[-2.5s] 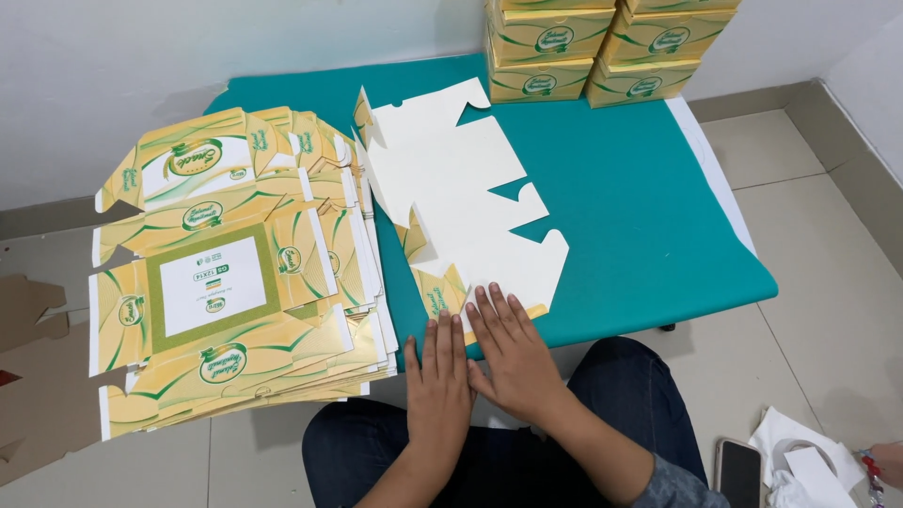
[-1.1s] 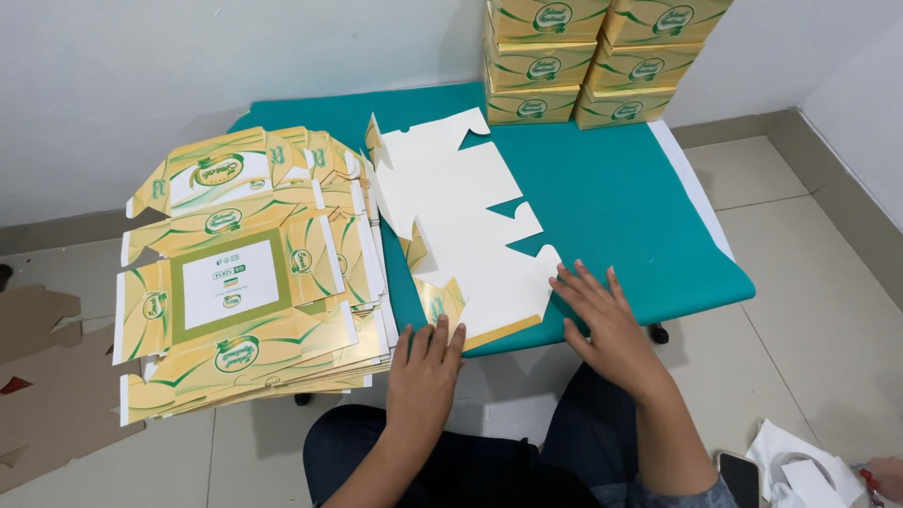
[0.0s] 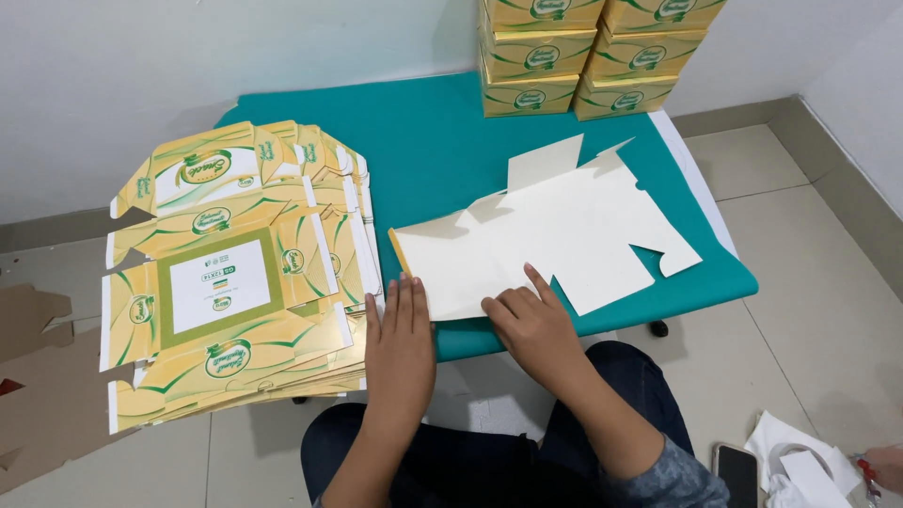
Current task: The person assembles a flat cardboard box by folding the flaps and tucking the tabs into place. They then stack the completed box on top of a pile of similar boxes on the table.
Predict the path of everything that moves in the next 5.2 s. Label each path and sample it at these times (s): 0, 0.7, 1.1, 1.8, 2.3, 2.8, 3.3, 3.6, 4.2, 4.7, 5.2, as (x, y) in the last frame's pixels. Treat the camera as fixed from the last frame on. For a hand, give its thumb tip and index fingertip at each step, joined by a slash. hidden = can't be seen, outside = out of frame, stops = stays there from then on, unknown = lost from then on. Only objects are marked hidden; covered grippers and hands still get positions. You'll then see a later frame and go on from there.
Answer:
yellow cardboard snack box: (543, 237) (547, 244) (544, 243) (544, 244) (543, 233) (544, 231) (547, 231) (548, 234) (541, 239) (523, 238) (525, 239)
left hand: (427, 324)/(419, 280) (493, 375)/(447, 305) (488, 355)/(443, 306) (487, 359)/(460, 291) (500, 356)/(464, 284) (496, 355)/(464, 285) (497, 355)/(464, 285) (508, 356)/(467, 285) (556, 348)/(535, 273) (554, 350)/(519, 280) (550, 357)/(534, 275)
right hand: (492, 314)/(484, 304) (449, 324)/(444, 299) (485, 312)/(471, 294) (481, 323)/(471, 300) (526, 308)/(521, 274) (506, 306)/(501, 275) (504, 313)/(500, 281) (530, 306)/(522, 274) (580, 333)/(584, 279) (567, 253)/(581, 238) (542, 300)/(538, 268)

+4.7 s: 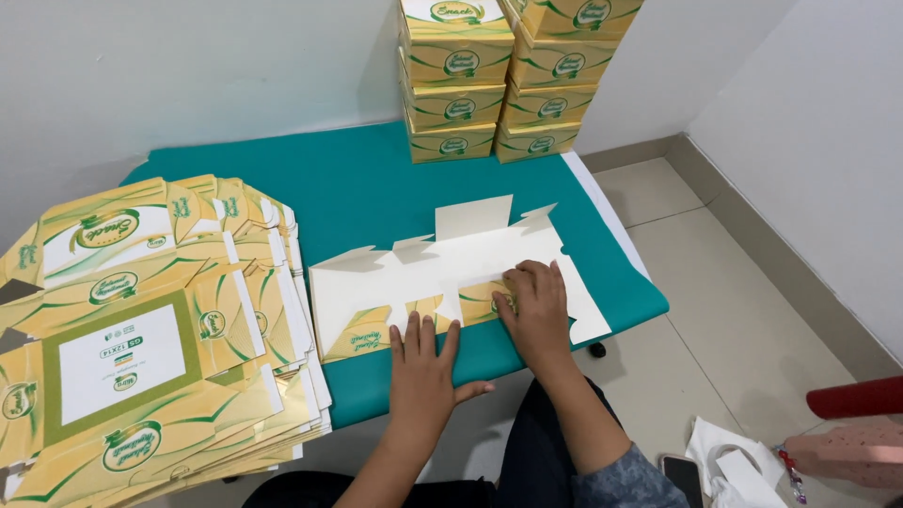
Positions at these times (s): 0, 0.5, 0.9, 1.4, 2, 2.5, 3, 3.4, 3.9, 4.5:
right hand: (496, 291)/(508, 276) (478, 339)/(472, 308) (502, 330)/(511, 302) (488, 341)/(485, 316) (544, 327)/(551, 299) (582, 316)/(584, 295) (578, 287)/(579, 278) (552, 315)/(554, 287) (540, 319)/(544, 291) (561, 321)/(556, 293)

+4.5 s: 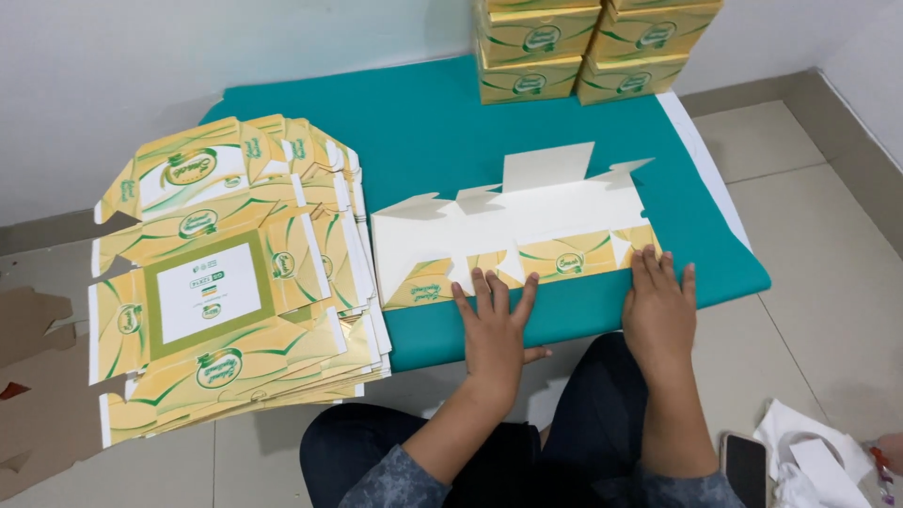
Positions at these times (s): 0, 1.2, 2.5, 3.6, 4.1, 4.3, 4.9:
yellow cardboard snack box: (519, 230) (505, 211) (502, 213) (521, 186) (527, 184) (536, 180) (546, 182)
left hand: (552, 358)/(534, 277) (568, 239)/(565, 228) (495, 269)/(462, 226) (549, 241)/(553, 238) (558, 237)/(560, 234) (573, 249)/(579, 241) (571, 248)/(573, 244)
right hand: (638, 285)/(635, 254) (608, 227)/(618, 218) (570, 254)/(583, 233) (573, 256)/(588, 241) (572, 256)/(588, 241) (574, 257)/(588, 241) (630, 260)/(613, 228)

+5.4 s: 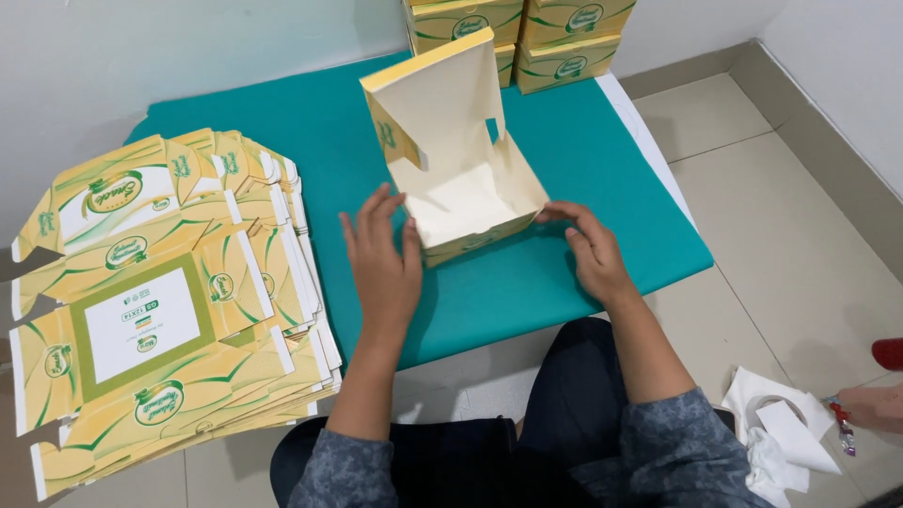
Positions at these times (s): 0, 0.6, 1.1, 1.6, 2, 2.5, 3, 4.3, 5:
yellow cardboard snack box: (454, 167) (428, 148) (419, 134) (419, 125) (417, 121) (411, 125) (401, 126) (417, 126) (404, 132)
left hand: (407, 221)/(405, 201) (438, 233)/(449, 214) (373, 213)/(373, 205) (375, 227)/(374, 224) (387, 195)/(377, 193) (391, 191)/(381, 181) (391, 201)/(383, 194) (384, 201)/(379, 190) (396, 209)/(392, 194)
right hand: (571, 229)/(547, 206) (496, 210)/(465, 191) (433, 193)/(446, 191) (423, 188)/(428, 178) (423, 188)/(422, 183) (427, 195)/(411, 179) (418, 195)/(402, 179) (442, 163)/(433, 161) (417, 190)/(397, 183)

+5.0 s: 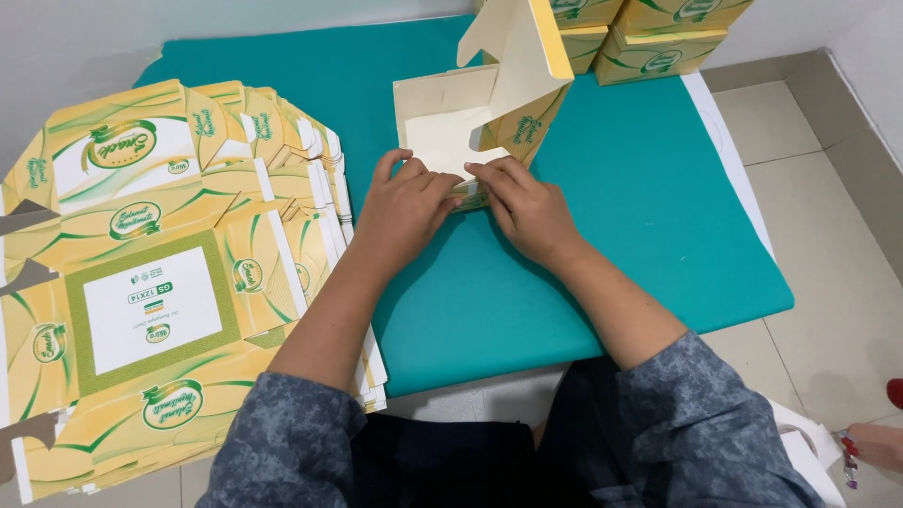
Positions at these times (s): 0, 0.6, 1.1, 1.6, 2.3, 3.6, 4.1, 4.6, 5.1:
yellow cardboard snack box: (483, 113) (452, 159) (487, 156) (478, 181) (480, 181) (473, 147) (465, 133) (463, 125) (463, 125)
left hand: (455, 200)/(454, 182) (339, 123)/(327, 87) (418, 169)/(392, 103) (426, 173)/(401, 110) (416, 179)/(403, 110) (427, 178)/(407, 111) (414, 152)/(410, 131) (415, 156)/(411, 151) (421, 176)/(411, 164)
right hand: (490, 183)/(469, 173) (523, 169)/(505, 192) (574, 131)/(571, 148) (544, 157)/(539, 119) (569, 143)/(536, 124) (542, 163)/(537, 110) (535, 149)/(535, 121) (533, 154)/(525, 146) (514, 160)/(522, 161)

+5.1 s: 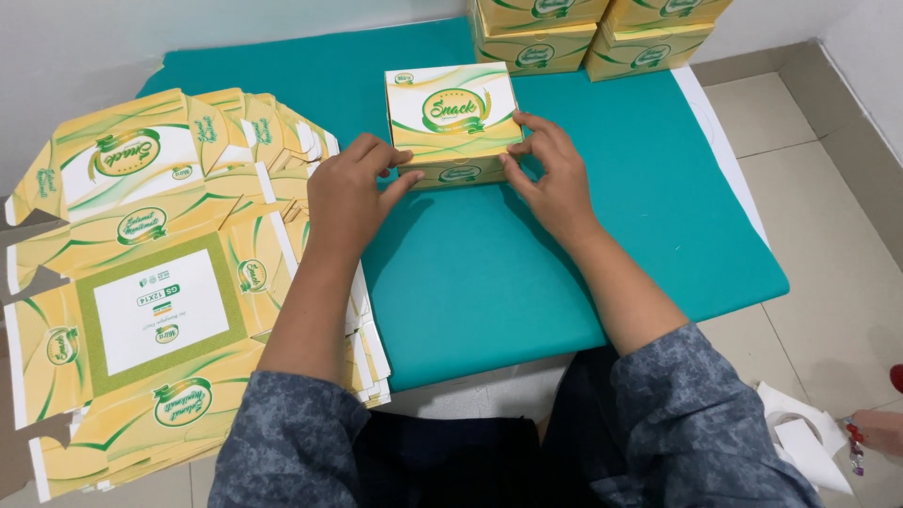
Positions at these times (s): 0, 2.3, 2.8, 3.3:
left hand: (415, 174)/(404, 163) (379, 132)/(395, 136) (384, 135)/(400, 133) (413, 160)/(406, 160)

